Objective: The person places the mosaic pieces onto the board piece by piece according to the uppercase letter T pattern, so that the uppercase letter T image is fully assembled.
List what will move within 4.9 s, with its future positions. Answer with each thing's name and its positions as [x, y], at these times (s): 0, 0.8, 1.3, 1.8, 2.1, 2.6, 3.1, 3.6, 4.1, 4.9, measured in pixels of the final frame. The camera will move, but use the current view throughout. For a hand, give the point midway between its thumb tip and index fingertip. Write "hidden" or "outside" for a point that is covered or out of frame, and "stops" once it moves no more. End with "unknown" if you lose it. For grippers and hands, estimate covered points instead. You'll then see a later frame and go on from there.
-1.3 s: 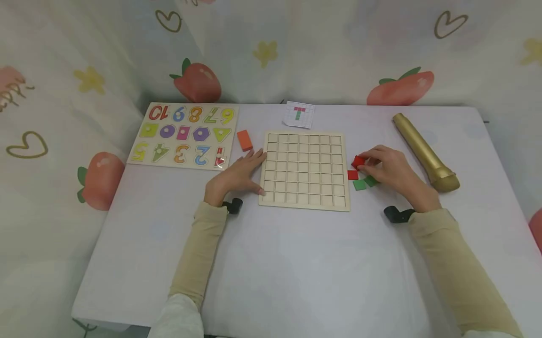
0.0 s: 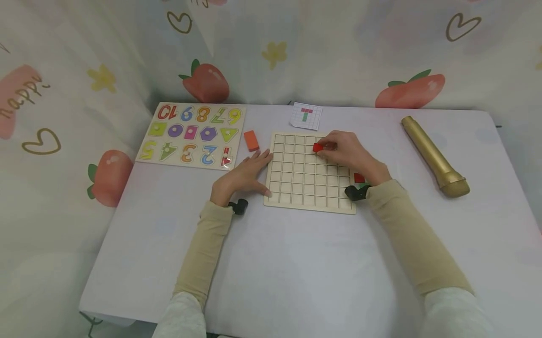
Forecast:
red square mosaic tile: [318, 147] [301, 146] stops
red square mosaic tile: hidden hidden hidden hidden hidden hidden [366, 167] [365, 164] [361, 159] [332, 150]
right hand: [328, 150] [311, 148] [309, 149] [323, 151] [339, 156] [366, 162] [375, 167] [374, 166] [370, 161] [341, 152]

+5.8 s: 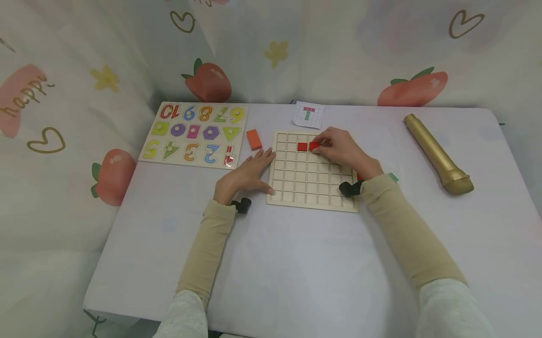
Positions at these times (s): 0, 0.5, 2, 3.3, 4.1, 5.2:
red square mosaic tile: [361, 177] [361, 177] [361, 177] [364, 173] [360, 161] [327, 147]
right hand: [324, 147] [322, 147] [363, 158] [371, 174] [367, 163] [334, 148]

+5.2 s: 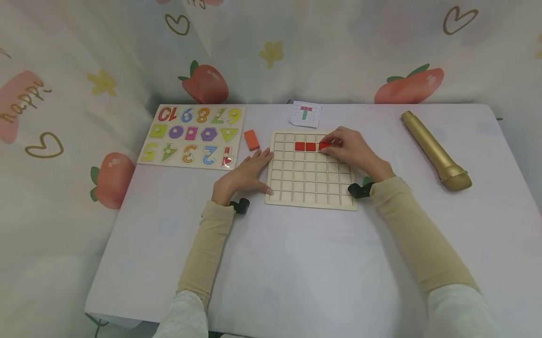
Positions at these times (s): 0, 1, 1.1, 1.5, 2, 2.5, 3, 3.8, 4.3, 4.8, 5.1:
green square mosaic tile: [378, 180] [378, 180] [378, 180] [378, 180] [378, 180] [378, 180] [378, 180] [381, 178] [378, 171] [363, 164] [351, 159]
right hand: [331, 147] [331, 147] [331, 147] [339, 147] [352, 153] [369, 163] [385, 173] [388, 180] [387, 172] [372, 166] [360, 161]

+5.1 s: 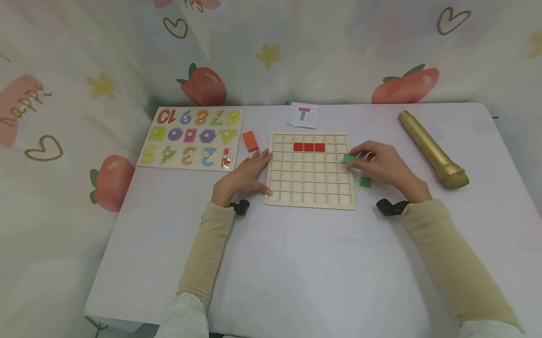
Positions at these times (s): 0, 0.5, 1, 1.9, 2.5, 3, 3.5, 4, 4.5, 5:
green square mosaic tile: [349, 159] [329, 156] [315, 155] [309, 155] stops
right hand: [358, 161] [338, 158] [325, 157] [318, 156] [322, 157] [336, 160] [355, 167] [374, 176] [375, 183] [372, 176]

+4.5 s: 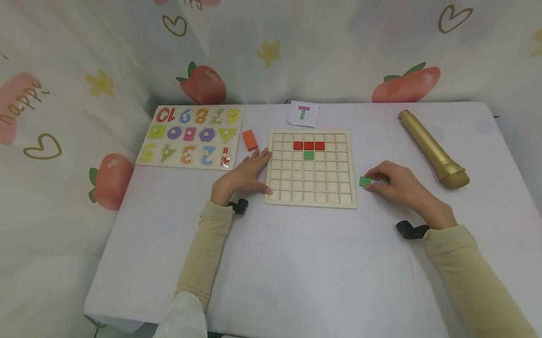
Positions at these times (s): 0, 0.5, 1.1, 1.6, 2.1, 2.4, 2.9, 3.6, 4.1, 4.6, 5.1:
green square mosaic tile: [365, 181] [361, 174] [338, 164] [320, 163] [310, 163] stops
right hand: [375, 182] [372, 175] [348, 167] [330, 164] [320, 164] [319, 165] [325, 165] [358, 173] [386, 177] [403, 178] [400, 178]

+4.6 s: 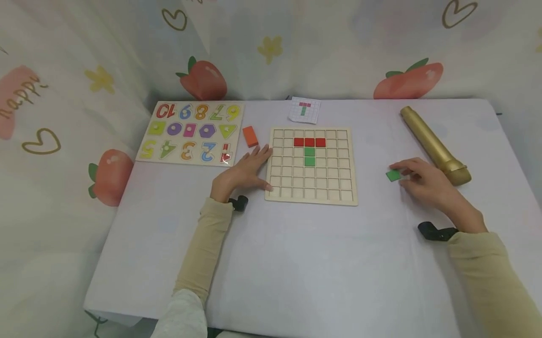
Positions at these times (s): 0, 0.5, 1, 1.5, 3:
green square mosaic tile: [393, 175] [391, 174] [385, 174] [364, 171] [314, 170]
right hand: [404, 176] [401, 175] [394, 176] [375, 173] [324, 170]

